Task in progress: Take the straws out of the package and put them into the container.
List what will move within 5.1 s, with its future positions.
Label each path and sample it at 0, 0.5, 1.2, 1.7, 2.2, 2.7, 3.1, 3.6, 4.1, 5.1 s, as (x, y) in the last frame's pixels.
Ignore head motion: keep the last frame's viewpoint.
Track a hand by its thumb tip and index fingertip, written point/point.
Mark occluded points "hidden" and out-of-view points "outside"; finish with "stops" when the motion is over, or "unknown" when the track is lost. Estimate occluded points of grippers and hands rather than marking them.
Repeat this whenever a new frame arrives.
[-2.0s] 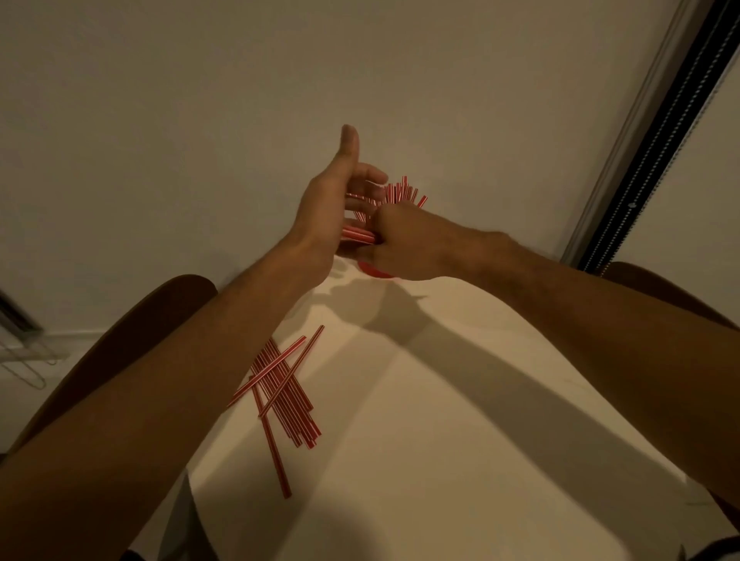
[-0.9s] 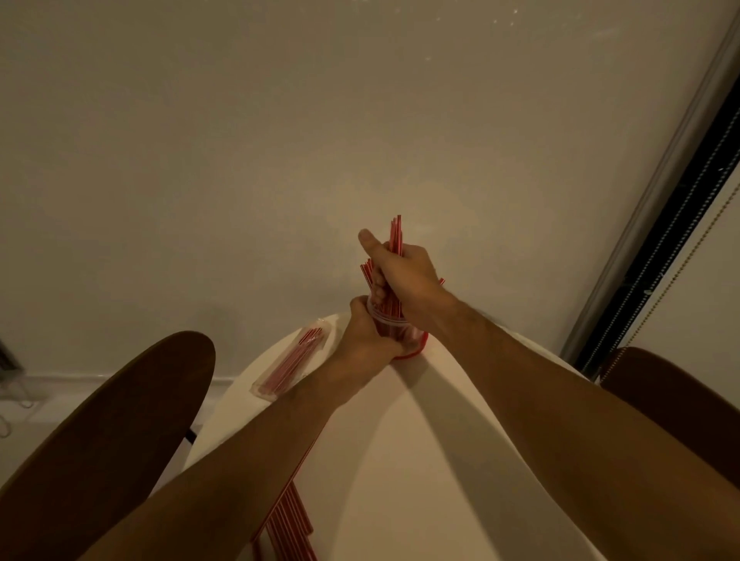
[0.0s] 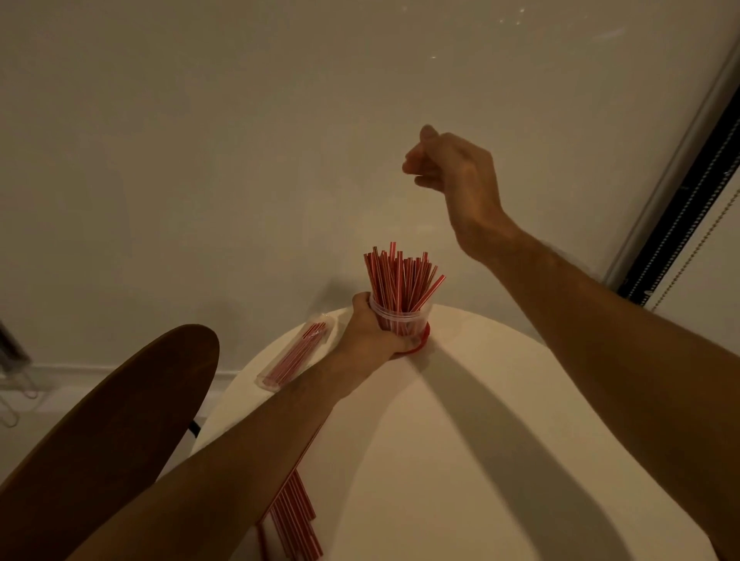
bunch of red striped straws: (293, 512) (293, 512) (291, 503) (292, 486) (348, 481) (367, 485) (368, 488) (367, 488) (368, 482) (386, 427)
left hand: (430, 345)/(389, 296) (310, 395)/(320, 354) (288, 488)/(282, 474) (278, 467)/(302, 419) (338, 467)/(351, 417) (355, 469)/(363, 440) (352, 461)/(362, 448) (335, 473)/(357, 456) (348, 464)/(358, 455) (344, 303)/(408, 336)
right hand: (428, 135)/(410, 164) (365, 368)/(376, 391) (304, 453)/(294, 453) (293, 488)/(304, 456) (374, 458)/(351, 442) (377, 482)/(373, 452) (376, 469)/(376, 450) (381, 485)/(380, 471) (383, 470)/(374, 460) (360, 403)/(369, 395)

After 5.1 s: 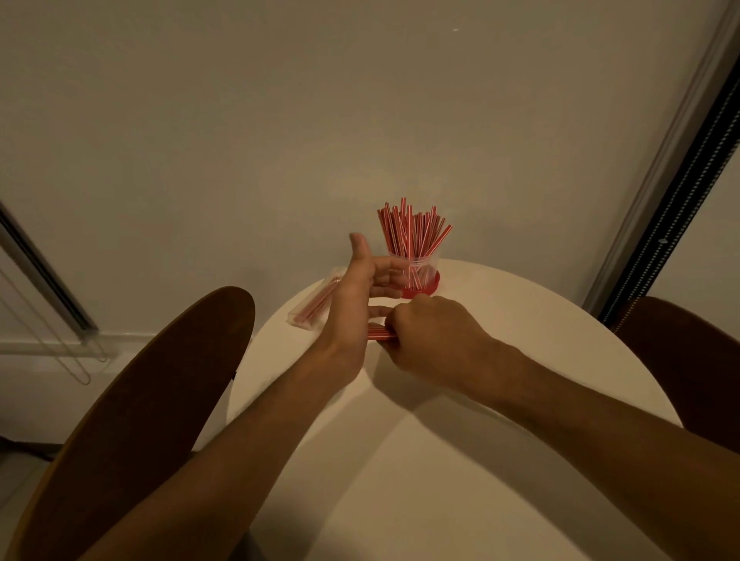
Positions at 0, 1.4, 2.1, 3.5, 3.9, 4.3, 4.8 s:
bunch of red striped straws: (393, 333) (426, 216) (418, 232) hidden hidden hidden hidden
clear plastic straw package: (319, 301) (319, 301) (319, 301) (319, 301) (326, 301) (366, 323) (472, 282)
left hand: (355, 235)/(414, 269) (439, 277)/(400, 243) (439, 277)/(398, 243) (303, 283)/(295, 283) (315, 305)/(318, 313) (350, 326)/(351, 332) (467, 290)/(475, 294)
right hand: (374, 327)/(383, 324) (400, 176)/(407, 202) (406, 171)/(411, 189) (342, 283)/(352, 310) (336, 306)/(330, 327) (375, 319)/(377, 336) (489, 278)/(489, 292)

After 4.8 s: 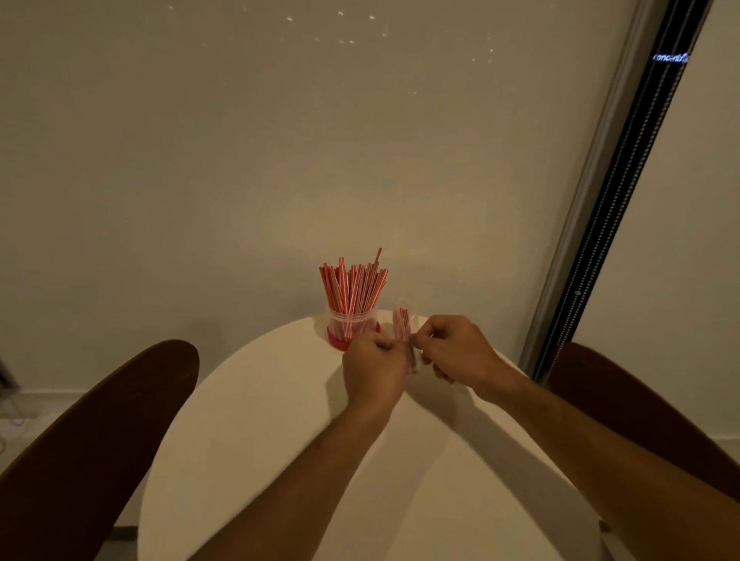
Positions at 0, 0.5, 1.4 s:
left hand: (398, 346)/(405, 350) (390, 331)/(396, 341) (387, 337)/(388, 344)

